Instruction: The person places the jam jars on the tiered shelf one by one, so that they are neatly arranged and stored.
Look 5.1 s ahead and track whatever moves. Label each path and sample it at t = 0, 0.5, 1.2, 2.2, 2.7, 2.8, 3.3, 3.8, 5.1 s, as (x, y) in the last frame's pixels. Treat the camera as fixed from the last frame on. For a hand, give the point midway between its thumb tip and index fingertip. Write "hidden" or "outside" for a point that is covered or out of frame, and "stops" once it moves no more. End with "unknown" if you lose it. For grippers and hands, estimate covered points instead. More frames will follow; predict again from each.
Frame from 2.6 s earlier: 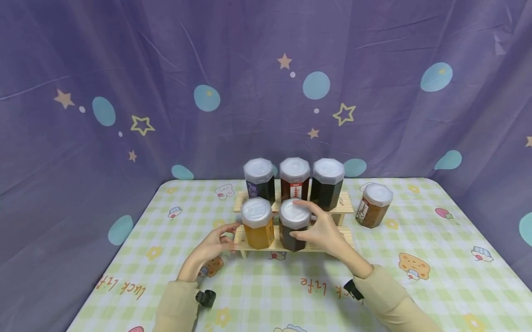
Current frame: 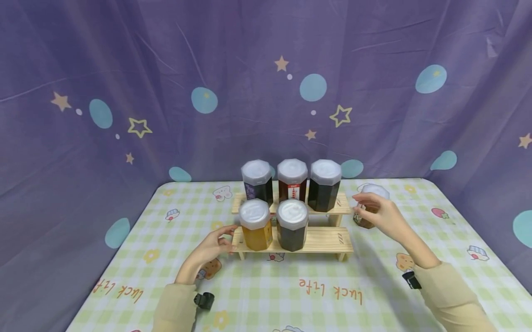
right hand: (348, 202) (358, 198) (365, 195) (365, 195) (364, 195) (364, 196) (363, 196) (363, 196) (368, 196)

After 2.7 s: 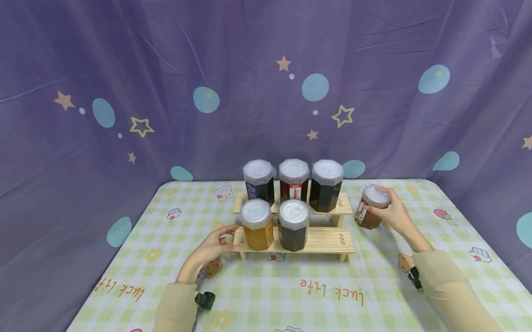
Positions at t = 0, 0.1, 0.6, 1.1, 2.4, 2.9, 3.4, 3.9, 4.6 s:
amber jam jar with white label: (373, 207) (373, 208) (373, 207) (373, 207) (377, 206) (371, 211) (360, 218) (343, 222) (334, 226)
right hand: (366, 196) (365, 196) (365, 197) (365, 197) (370, 196) (364, 203) (352, 211) (337, 217) (325, 221)

